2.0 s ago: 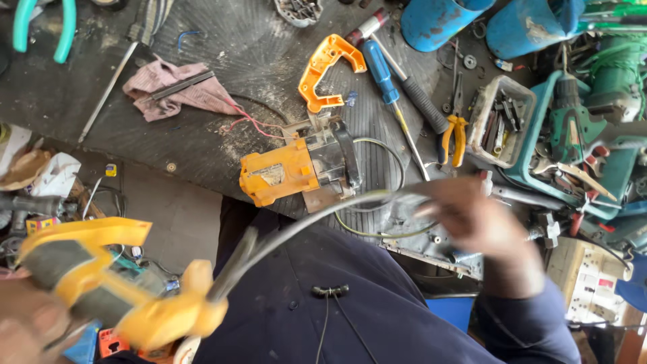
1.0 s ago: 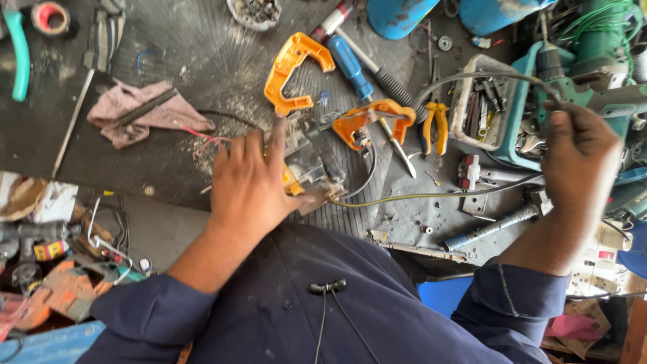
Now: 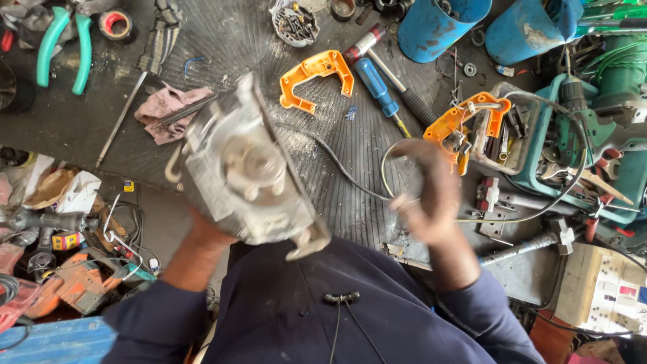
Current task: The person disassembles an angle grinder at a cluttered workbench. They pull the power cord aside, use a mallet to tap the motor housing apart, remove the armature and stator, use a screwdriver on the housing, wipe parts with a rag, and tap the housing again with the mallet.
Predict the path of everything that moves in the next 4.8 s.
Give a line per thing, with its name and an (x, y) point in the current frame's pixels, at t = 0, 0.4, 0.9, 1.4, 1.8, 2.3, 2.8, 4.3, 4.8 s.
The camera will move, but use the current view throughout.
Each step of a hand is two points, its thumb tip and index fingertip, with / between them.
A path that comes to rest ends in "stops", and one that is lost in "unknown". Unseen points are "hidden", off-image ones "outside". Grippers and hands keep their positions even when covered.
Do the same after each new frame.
orange motor housing: (288, 170) (277, 165) (302, 161) (303, 162) (293, 182) (269, 192) (293, 199) (266, 172) (279, 175)
metal gear head with base plate and armature: (251, 167) (316, 129) (351, 143) (355, 142) (349, 158) (325, 183) (286, 155) (253, 127) (259, 133)
small yellow screwdriver: hidden hidden (204, 168) (233, 218) (247, 217) (245, 218) (242, 220) hidden hidden
left hand: (293, 203)/(244, 139) (291, 186)/(261, 148) (230, 156)/(208, 152) (251, 214)/(248, 209) (286, 227)/(247, 178) (273, 235)/(217, 164) (288, 240)/(264, 173) (256, 211)/(245, 117) (266, 210)/(262, 113)
right hand: (391, 202)/(406, 148) (330, 204)/(348, 160) (362, 183)/(364, 168) (361, 176)/(370, 149) (357, 196)/(357, 170) (323, 224)/(333, 196) (345, 226)/(353, 196) (239, 204)/(263, 131) (248, 205)/(273, 132)

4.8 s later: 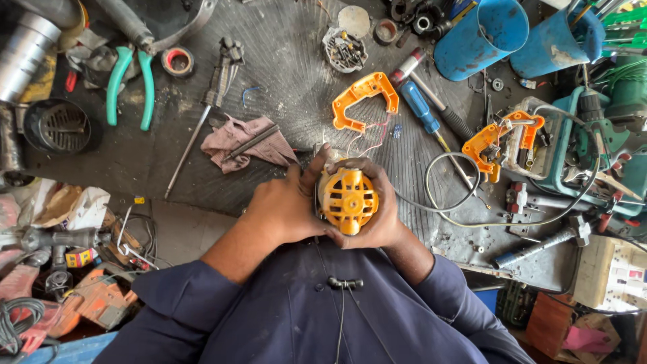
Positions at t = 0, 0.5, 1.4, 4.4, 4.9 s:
orange motor housing: (349, 200) (346, 199) (370, 196) stops
metal gear head with base plate and armature: (329, 164) (329, 162) (393, 172) stops
red-faced mallet: (435, 99) (435, 99) (435, 99) (435, 99) (452, 56)
long T-handle driver with wrapped grip: (206, 109) (206, 109) (238, 61) hidden hidden
small yellow screwdriver: hidden hidden (199, 112) (353, 159) (345, 162)
left hand: (332, 231)/(324, 142) (326, 236)/(318, 151) (244, 97)/(226, 101) (415, 145)/(415, 133) (409, 148)/(408, 137)
right hand: (331, 233)/(349, 165) (329, 233)/(347, 165) (426, 114)/(439, 94) (634, 11)/(645, 3) (450, 65)/(451, 52)

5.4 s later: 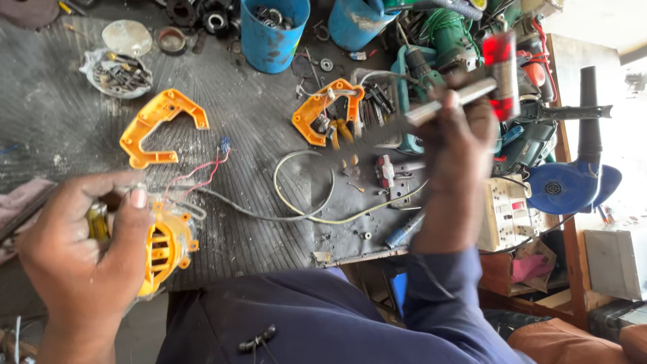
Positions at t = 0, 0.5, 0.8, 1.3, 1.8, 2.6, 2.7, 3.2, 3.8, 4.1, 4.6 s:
orange motor housing: (165, 248) (165, 248) (165, 248) (165, 248) (150, 242) (137, 230) (144, 225) (128, 237) (128, 237) (147, 231) (121, 248)
metal gear head with base plate and armature: (182, 207) (182, 207) (182, 207) (182, 207) (125, 199) (145, 185) (146, 183) (40, 297) (40, 297) (73, 246) (27, 245)
red-faced mallet: (445, 104) (427, 198) (420, 206) (410, 203) (410, 203) (416, 201) (416, 198) (410, 175) (55, 335) (62, 336) (64, 355)
small yellow screwdriver: (98, 222) (124, 194) (5, 202) (51, 203) (49, 209) stops
left hand: (138, 191)/(131, 186) (142, 177)/(141, 173) (25, 196)/outside (59, 247)/(29, 228) (120, 286)/(115, 261) (108, 277)/(94, 261) (108, 279)/(90, 257) (160, 363)/(139, 286) (105, 346)/(85, 351) outside/(67, 351) outside
right hand: (447, 99)/(452, 79) (431, 180)/(438, 188) (427, 146)/(442, 153) (188, 288)/(152, 193) (149, 288)/(134, 192) (425, 175)/(434, 184) (419, 175)/(426, 179) (438, 125)/(431, 136) (167, 290)/(174, 161) (140, 280)/(166, 180) (122, 278)/(139, 201)

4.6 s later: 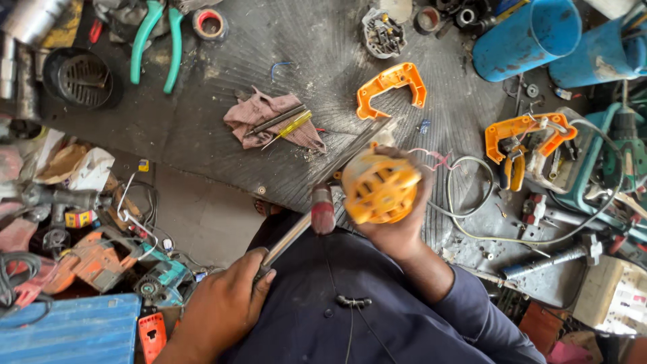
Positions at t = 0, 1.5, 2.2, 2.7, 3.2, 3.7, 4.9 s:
orange motor housing: (381, 187) (521, 212) (447, 184) (445, 171) (452, 167) (466, 172) (399, 202)
metal gear head with base plate and armature: (349, 160) (368, 175) (386, 175) (385, 174) (376, 172) (336, 147) hidden
red-faced mallet: (288, 240) (226, 110) (257, 97) stops
left hand: (269, 286)/(259, 263) (224, 161)/(206, 135) (396, 196)/(400, 171) (393, 196)/(397, 171) (388, 189)/(384, 168) (327, 139)/(311, 108) unknown
right hand: (345, 206)/(405, 158) (520, 235)/(550, 160) (412, 196)/(466, 160) (414, 184)/(458, 144) (421, 182)/(470, 135) (452, 186)/(484, 130) (414, 172)/(373, 188)

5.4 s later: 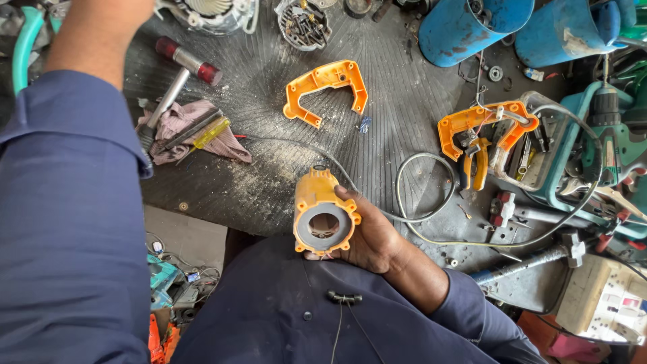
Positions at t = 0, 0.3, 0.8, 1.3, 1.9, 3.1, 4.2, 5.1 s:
orange motor housing: (325, 214) (319, 207) (322, 203) (301, 215) (315, 200) (321, 196) (312, 215) (300, 218)
gray plastic baffle ring: (325, 225) (320, 211) (320, 207) (296, 218) (163, 260) (251, 54) stops
right hand: (342, 186)/(306, 204) (342, 183)/(304, 195) (359, 203)/(347, 195) (294, 217)/(305, 184) (298, 224)/(314, 171) (297, 209)/(318, 166) (347, 224)/(324, 190) (330, 227)/(312, 199)

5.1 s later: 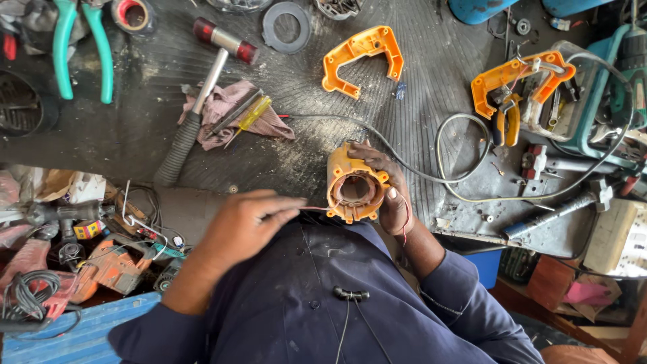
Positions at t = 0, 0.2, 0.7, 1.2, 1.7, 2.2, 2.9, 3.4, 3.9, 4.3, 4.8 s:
orange motor housing: (355, 184) (349, 187) (354, 184) (358, 179) (362, 177) (363, 177) (365, 177) (366, 176) (364, 176) (367, 174) (362, 174)
small yellow screwdriver: (253, 114) (253, 114) (267, 106) (327, 189) hidden hidden hidden hidden hidden hidden (344, 209)
left hand: (292, 212)/(297, 200) (237, 169)/(234, 162) (265, 120)/(255, 103) (318, 195)/(307, 182) (357, 207)/(356, 197) (353, 203)/(348, 206) (351, 205)/(347, 201) (362, 203)/(357, 201) (364, 200)/(353, 197) (354, 200)/(350, 198) (346, 218)/(336, 196)
right hand: (387, 189)/(364, 165) (383, 190)/(359, 165) (386, 188)/(360, 158) (390, 181)/(364, 155) (389, 183)/(365, 156) (386, 185)/(362, 156) (387, 186)/(362, 156) (389, 184)/(363, 155) (386, 186)/(362, 155) (392, 180)/(365, 149) (396, 172)/(363, 140)

